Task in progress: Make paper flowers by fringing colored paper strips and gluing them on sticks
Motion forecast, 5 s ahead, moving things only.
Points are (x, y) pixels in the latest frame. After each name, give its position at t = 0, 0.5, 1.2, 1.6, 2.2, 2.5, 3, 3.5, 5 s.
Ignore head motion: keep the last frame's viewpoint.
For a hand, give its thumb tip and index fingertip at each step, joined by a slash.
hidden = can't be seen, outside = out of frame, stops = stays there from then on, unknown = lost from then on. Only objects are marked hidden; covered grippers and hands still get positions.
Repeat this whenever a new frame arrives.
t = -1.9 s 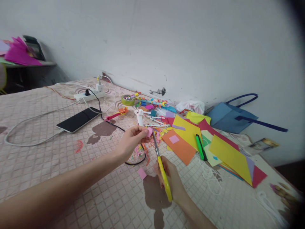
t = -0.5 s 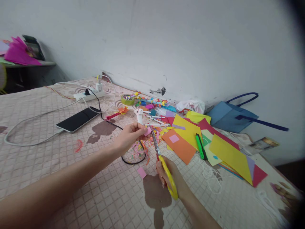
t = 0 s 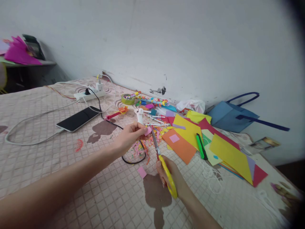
small pink paper piece: (148, 130) (148, 130) (151, 133) (149, 132) (149, 132) (149, 132) (149, 133) (149, 132) (151, 136)
right hand: (155, 161)/(159, 170) (155, 161)/(158, 170) (159, 157)/(158, 166) (157, 160)/(160, 169) (153, 162)/(158, 169) (152, 162)/(159, 169) (152, 162)/(159, 169) (153, 162)/(158, 169) (161, 156)/(161, 166)

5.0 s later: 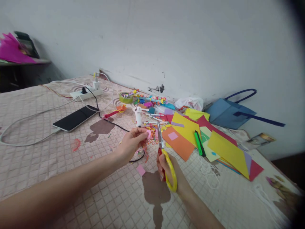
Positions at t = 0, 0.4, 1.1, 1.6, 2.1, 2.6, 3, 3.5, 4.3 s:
yellow and red handled scissors: (163, 153) (166, 151) (162, 155) (160, 158) stops
left hand: (149, 133)/(147, 134) (154, 141)/(155, 137) (148, 129)/(146, 132) stops
right hand: (160, 154)/(160, 164) (165, 150)/(160, 160) (158, 157)/(158, 166) (153, 160)/(159, 167) (153, 161)/(160, 167) (152, 161)/(158, 167) (151, 162)/(158, 168) (151, 162)/(158, 168) (156, 160)/(158, 169)

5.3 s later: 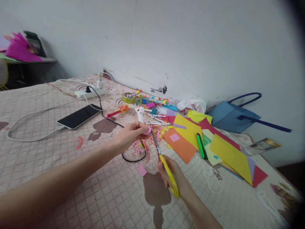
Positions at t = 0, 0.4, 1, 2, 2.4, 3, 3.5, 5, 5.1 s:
yellow and red handled scissors: (161, 158) (162, 157) (161, 158) (161, 158) (167, 153) (171, 150) (174, 149) (162, 158) (162, 158)
small pink paper piece: (148, 130) (149, 129) (150, 131) (150, 130) (153, 137) (157, 160) (158, 155) (148, 129) (149, 129)
left hand: (150, 129)/(147, 132) (151, 130)/(147, 132) (152, 132)/(149, 133) (152, 131)/(149, 133) (154, 138)/(152, 139) (157, 157)/(158, 152) (162, 155)/(156, 157) (151, 130)/(146, 132) (151, 130)/(147, 132)
right hand: (156, 160)/(161, 170) (159, 160)/(159, 168) (156, 160)/(160, 169) (155, 160)/(160, 169) (163, 154)/(162, 163) (158, 157)/(164, 158) (161, 154)/(166, 157) (155, 163)/(161, 168) (154, 164)/(161, 168)

